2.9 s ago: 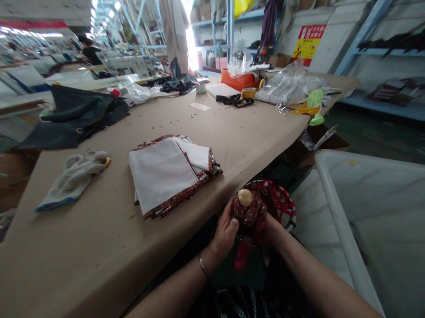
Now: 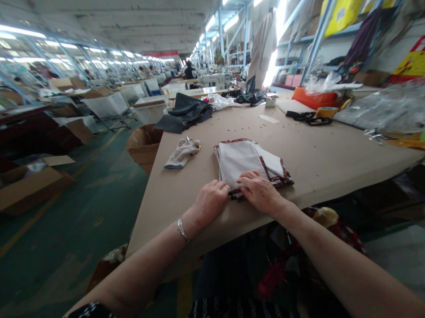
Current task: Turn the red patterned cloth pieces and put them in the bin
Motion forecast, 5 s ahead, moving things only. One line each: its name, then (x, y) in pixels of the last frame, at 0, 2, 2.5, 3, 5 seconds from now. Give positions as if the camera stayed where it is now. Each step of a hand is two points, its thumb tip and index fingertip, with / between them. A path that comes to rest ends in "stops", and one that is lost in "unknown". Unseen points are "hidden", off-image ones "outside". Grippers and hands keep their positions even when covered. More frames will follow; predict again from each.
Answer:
red patterned cloth piece with white lining: (239, 163) hidden hidden (296, 215) (348, 257)
red patterned cloth piece with white lining: hidden (256, 159) (256, 159) (256, 159) (269, 164)
left hand: (225, 193)/(226, 194) (307, 206)/(309, 208) unknown

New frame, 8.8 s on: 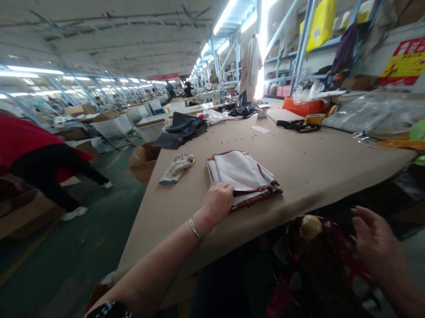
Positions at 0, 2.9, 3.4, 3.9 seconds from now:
red patterned cloth piece with white lining: (239, 171) hidden hidden (335, 276)

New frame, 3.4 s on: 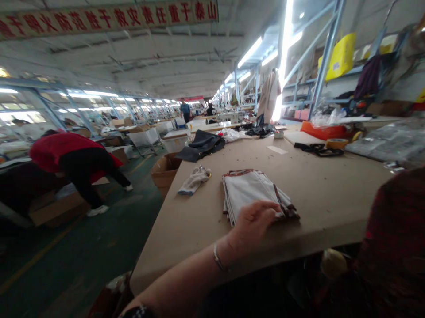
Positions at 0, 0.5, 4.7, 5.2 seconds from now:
red patterned cloth piece with white lining: (251, 191) (251, 191) outside (393, 296)
red patterned cloth piece with white lining: hidden hidden (259, 187) (262, 200)
left hand: (275, 211)/(280, 211) (247, 230)/(248, 225) (300, 201)/(302, 201) (280, 188)/(276, 186)

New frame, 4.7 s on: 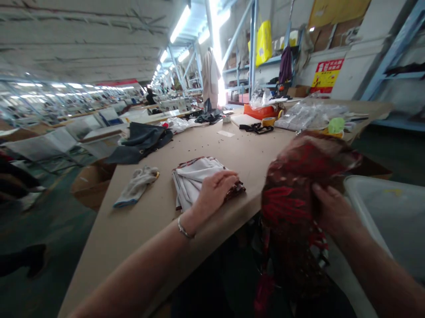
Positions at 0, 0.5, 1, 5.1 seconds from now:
red patterned cloth piece with white lining: (302, 185) (296, 222) (292, 247) hidden
red patterned cloth piece with white lining: (199, 175) (214, 185) (212, 187) (264, 208)
left hand: (235, 177)/(239, 177) (228, 170)/(225, 168) (219, 173)/(221, 175) (240, 184)/(242, 188)

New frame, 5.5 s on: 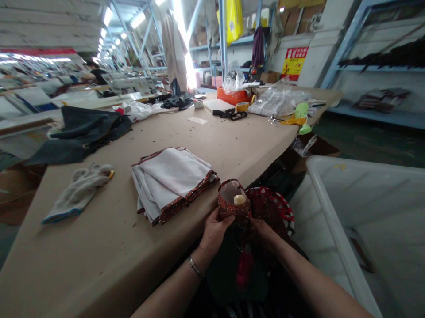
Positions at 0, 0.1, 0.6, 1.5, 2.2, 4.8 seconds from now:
red patterned cloth piece with white lining: (233, 205) (233, 211) (226, 207) (267, 226) hidden hidden
red patterned cloth piece with white lining: (176, 177) (176, 177) (176, 177) (176, 177) (161, 171) (239, 202)
left hand: (235, 216)/(232, 207) (229, 215)/(227, 210) (226, 227)/(223, 211) (193, 194)/(191, 195) (174, 191)/(175, 193) (238, 216)/(234, 202)
right hand: (248, 218)/(245, 226) (251, 218)/(250, 222) (246, 207)/(238, 200) (272, 204)/(275, 204) (190, 179)/(189, 179) unknown

